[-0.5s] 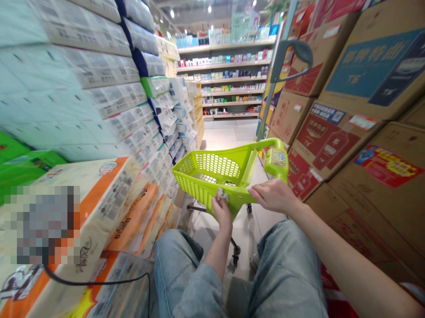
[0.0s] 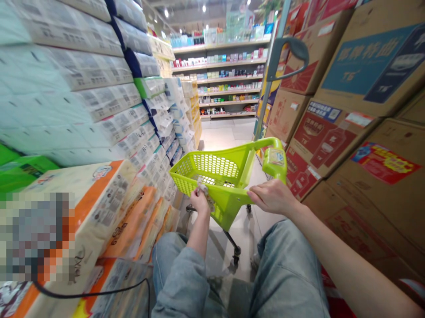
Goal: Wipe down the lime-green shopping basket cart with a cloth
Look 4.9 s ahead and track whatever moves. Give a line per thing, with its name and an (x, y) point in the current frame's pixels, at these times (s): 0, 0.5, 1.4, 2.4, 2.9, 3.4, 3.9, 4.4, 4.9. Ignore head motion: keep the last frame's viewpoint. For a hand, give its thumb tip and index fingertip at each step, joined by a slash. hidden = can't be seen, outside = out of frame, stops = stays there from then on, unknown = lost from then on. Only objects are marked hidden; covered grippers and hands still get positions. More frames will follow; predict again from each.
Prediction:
lime-green shopping cart: (223, 176) (223, 176) (222, 176) (232, 175) (237, 177) (237, 176) (237, 177) (238, 176) (240, 175)
white patterned cloth: (203, 193) (224, 191) (220, 190) (208, 186) (199, 191) (188, 191) (206, 192) (176, 205) (205, 196)
left hand: (200, 187)/(201, 189) (224, 194)/(225, 195) (225, 194)/(233, 187) (219, 188)/(221, 185) (208, 194)/(209, 191) (191, 192)/(193, 189) (214, 197)/(220, 186) (170, 200)/(175, 199) (209, 200)/(209, 193)
right hand: (248, 191)/(257, 198) (251, 192)/(259, 197) (254, 194)/(260, 199) (234, 185)/(240, 189) (244, 187)/(252, 192) stops

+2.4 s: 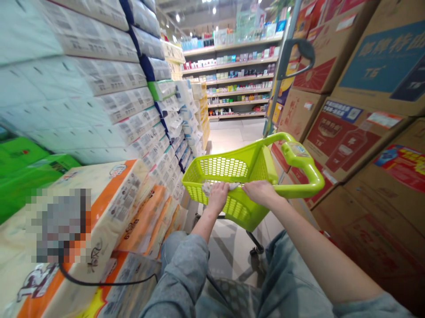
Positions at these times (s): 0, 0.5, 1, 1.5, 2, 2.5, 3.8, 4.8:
lime-green shopping cart: (240, 177) (246, 179) (245, 178) (246, 179) (247, 178) (249, 177) stops
white patterned cloth: (216, 187) (207, 192) (196, 191) (214, 193) (184, 205) (213, 197) (218, 203) (226, 211)
left hand: (227, 189)/(229, 186) (215, 195)/(217, 192) (199, 193)/(201, 189) (222, 198)/(228, 187) (179, 199)/(183, 199) (217, 201)/(217, 194) (222, 202)/(219, 201) (227, 213)/(228, 213)
right hand: (242, 187)/(248, 191) (254, 189)/(262, 194) stops

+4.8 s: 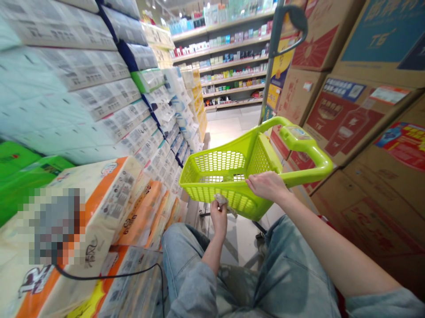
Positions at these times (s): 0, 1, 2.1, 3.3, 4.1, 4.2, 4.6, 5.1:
white patterned cloth: (222, 202) (193, 184) (206, 193) (205, 207) (208, 211) (203, 212) (210, 201) (208, 199)
left hand: (223, 204)/(224, 205) (191, 189)/(193, 188) (201, 191)/(206, 193) (207, 204)/(206, 203) (207, 209)/(207, 207) (199, 209)/(197, 208) (208, 206)/(206, 202) (208, 202)/(207, 198)
right hand: (247, 180)/(254, 183) (248, 179)/(256, 183) (227, 182)/(238, 187) (228, 181)/(238, 187) (231, 184)/(241, 190) (233, 185)/(243, 191) (238, 186)/(248, 191) (238, 186)/(248, 191)

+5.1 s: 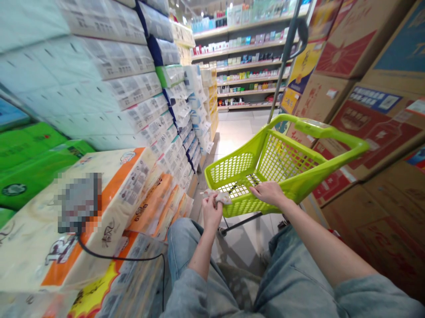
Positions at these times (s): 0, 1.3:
white patterned cloth: (218, 197) (217, 185)
left hand: (218, 200)/(217, 195) (214, 182)/(214, 183)
right hand: (250, 187)/(259, 194) (247, 196)/(254, 205)

